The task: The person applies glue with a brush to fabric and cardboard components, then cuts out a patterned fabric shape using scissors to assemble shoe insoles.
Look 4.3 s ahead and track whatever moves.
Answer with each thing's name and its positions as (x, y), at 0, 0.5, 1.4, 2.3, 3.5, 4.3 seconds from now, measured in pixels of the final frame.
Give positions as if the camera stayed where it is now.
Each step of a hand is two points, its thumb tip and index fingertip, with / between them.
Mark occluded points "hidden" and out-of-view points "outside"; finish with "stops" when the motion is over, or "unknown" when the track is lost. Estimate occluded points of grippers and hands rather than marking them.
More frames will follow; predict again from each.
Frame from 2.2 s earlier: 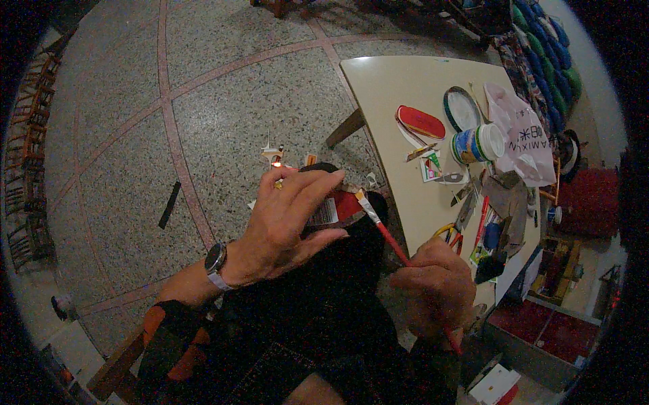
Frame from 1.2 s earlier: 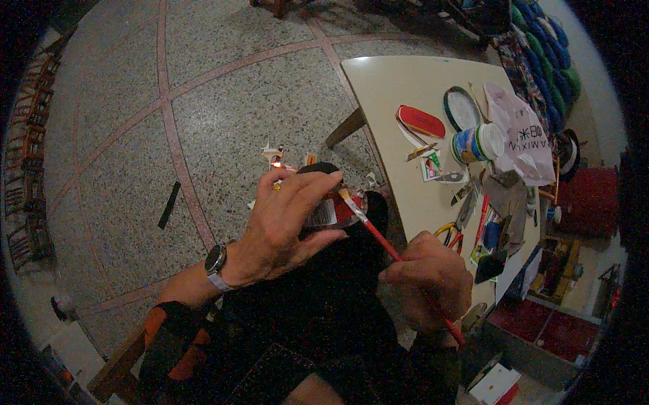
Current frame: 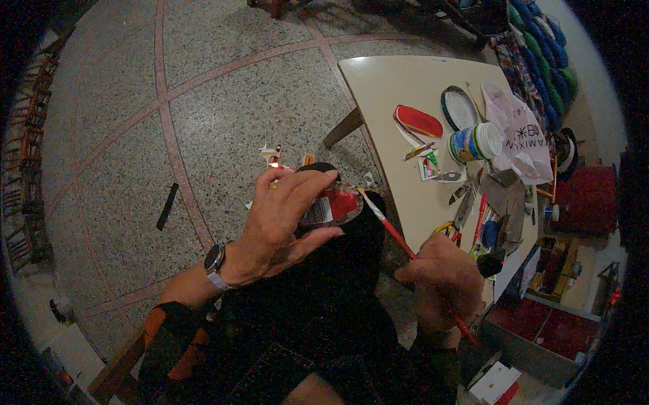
red-handled glue brush: (416, 259) (406, 268) (434, 240) (378, 189) (430, 153) (435, 155)
small grey-brown fabric shoe with red sole: (323, 208) (322, 206) (326, 215) (319, 233) (322, 225) (336, 215)
left hand: (332, 233)/(334, 174) (330, 232)/(331, 174) (333, 249)/(337, 180) (310, 190)/(347, 204) (317, 184)/(345, 191) (327, 174)/(358, 189)
right hand: (404, 275)/(405, 277) (405, 279)/(409, 275) (464, 250)/(469, 229) (366, 202)/(355, 181) (423, 173)/(419, 150) (436, 165)/(435, 141)

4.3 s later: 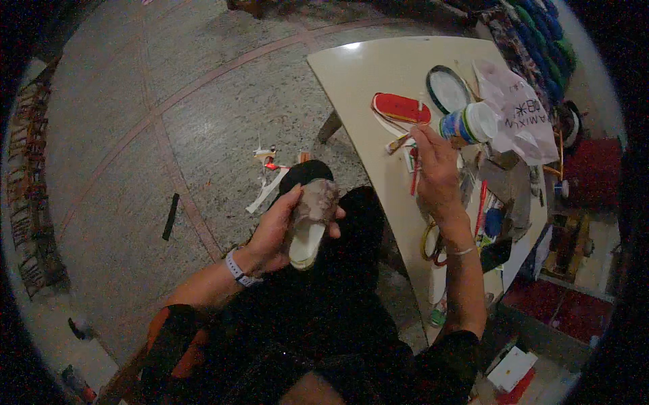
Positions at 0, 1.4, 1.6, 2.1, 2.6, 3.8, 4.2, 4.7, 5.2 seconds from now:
red-handled glue brush: (418, 145) (432, 150) stops
small grey-brown fabric shoe with red sole: (312, 223) (303, 216) (303, 218) (299, 219) (297, 219) (291, 219) (287, 211) (287, 217) (291, 223)
left hand: (298, 183)/(335, 192) (288, 186)/(318, 179) (290, 189)/(319, 182) (287, 187)/(322, 184) (292, 186)/(324, 188) (275, 179)/(308, 176) (268, 171)/(302, 177) (255, 159)/(295, 163) (268, 159)/(307, 172)
right hand: (421, 156)/(416, 130) (346, 211)/(317, 207) (352, 207)/(322, 202) (345, 207)/(319, 201) (339, 208)/(316, 200) (328, 210)/(309, 199) (333, 205)/(304, 199) (325, 269)/(317, 240) (293, 275)/(299, 263)

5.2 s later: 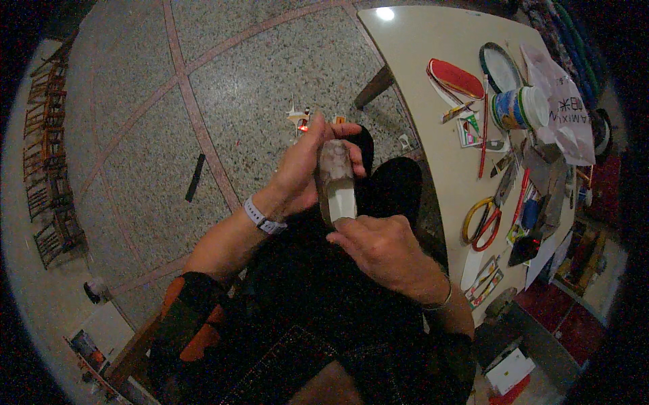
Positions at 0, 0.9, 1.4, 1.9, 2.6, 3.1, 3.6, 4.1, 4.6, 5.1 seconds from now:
small grey-brown fabric shoe with red sole: (338, 184) (350, 184) (468, 184) (484, 197) (470, 188) (467, 200) (464, 200) (479, 198) (506, 238) (507, 242)
left hand: (316, 112)/(357, 132) (335, 123)/(377, 148) (348, 129)/(380, 153) (375, 174)/(377, 178) (434, 217)/(460, 199) (435, 214)/(462, 198) (431, 219)/(458, 195) (443, 232)/(472, 198) (475, 272)/(504, 246) (474, 282)/(505, 263)
right hand: (333, 244)/(341, 230) (343, 238)/(348, 227) (434, 213)/(443, 212) (485, 240)/(489, 229) (489, 226)/(494, 213) (476, 216)/(500, 183) (468, 215)/(497, 179) (513, 273)/(519, 263) (487, 307)/(492, 299) (455, 311)/(474, 301)

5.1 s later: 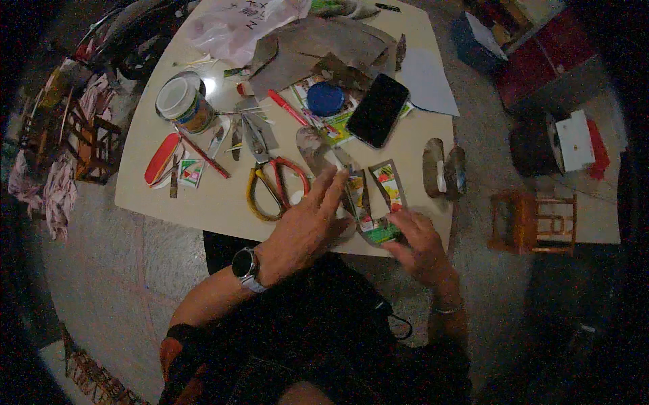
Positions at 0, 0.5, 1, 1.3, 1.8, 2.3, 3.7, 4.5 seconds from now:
U-shaped fabric upper with colorful cardboard backing: (375, 202) (376, 212) (400, 224) (346, 277) (256, 292) (233, 245) (222, 202) (223, 202)
left hand: (343, 222)/(341, 172) (314, 225)/(313, 190) (303, 232)/(304, 207) (294, 233)/(304, 209) (249, 256)/(265, 244) (214, 228)/(215, 211) (196, 210)/(183, 190) (216, 229)/(209, 209)
right hand: (388, 245)/(392, 216) (387, 263)/(384, 226) (425, 255)/(420, 237) (382, 298)/(374, 284) (282, 273)/(261, 275) (277, 232)/(261, 219) (312, 95)/(315, 88) (284, 101)/(286, 96)

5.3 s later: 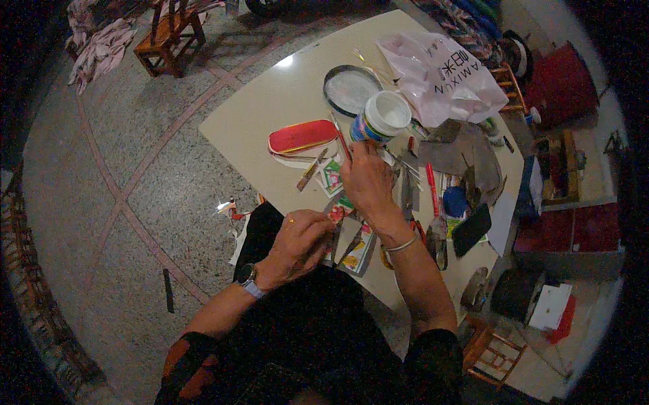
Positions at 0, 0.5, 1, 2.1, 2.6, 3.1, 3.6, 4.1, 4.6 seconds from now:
red-handled glue brush: (345, 150) (420, 139) (485, 141) (455, 121) (442, 193) (402, 203) (415, 202) stops
left hand: (322, 243)/(333, 224) (325, 243)/(334, 224) (326, 240)/(333, 224) (324, 244)/(333, 226) (325, 244)/(337, 228) (325, 256)/(340, 238) (327, 254)/(340, 237) (329, 253)/(339, 236) (343, 255)/(348, 230)
right hand: (349, 161)/(354, 151) (414, 141)/(415, 124) (480, 137)/(467, 117) (451, 111)/(437, 111) (447, 183)/(429, 181) (394, 199)/(380, 198) (404, 199)/(389, 199) (411, 197)/(399, 195) (406, 197)/(391, 196)

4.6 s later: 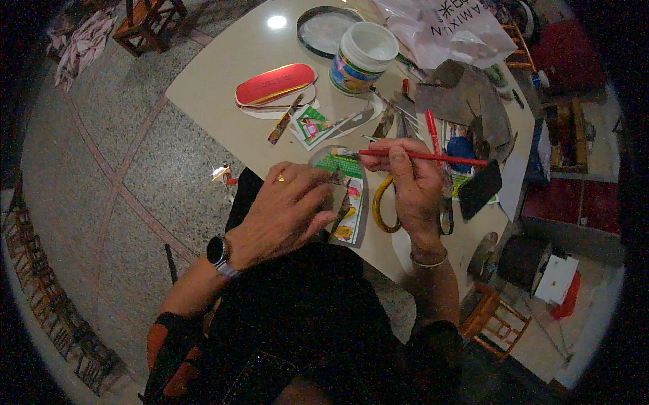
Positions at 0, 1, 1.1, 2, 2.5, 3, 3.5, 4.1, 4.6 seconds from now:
red-handled glue brush: (413, 155) (403, 186) (407, 195) (434, 71) (454, 63) (452, 109) (403, 150) (407, 153) (405, 166)
left hand: (328, 217)/(332, 187) (335, 215)/(334, 177) (335, 212)/(331, 178) (339, 211)/(334, 176) (338, 211)/(332, 178) (335, 211)/(331, 176) (336, 209)/(332, 176) (336, 210)/(331, 175) (329, 206)/(322, 170)
right hand: (399, 146)/(381, 145) (392, 183)/(380, 176) (397, 190)/(385, 184) (414, 65)/(405, 54) (442, 51)/(428, 47) (464, 104)/(449, 96) (387, 150)/(372, 145) (390, 155)/(376, 150) (389, 164)/(379, 159)

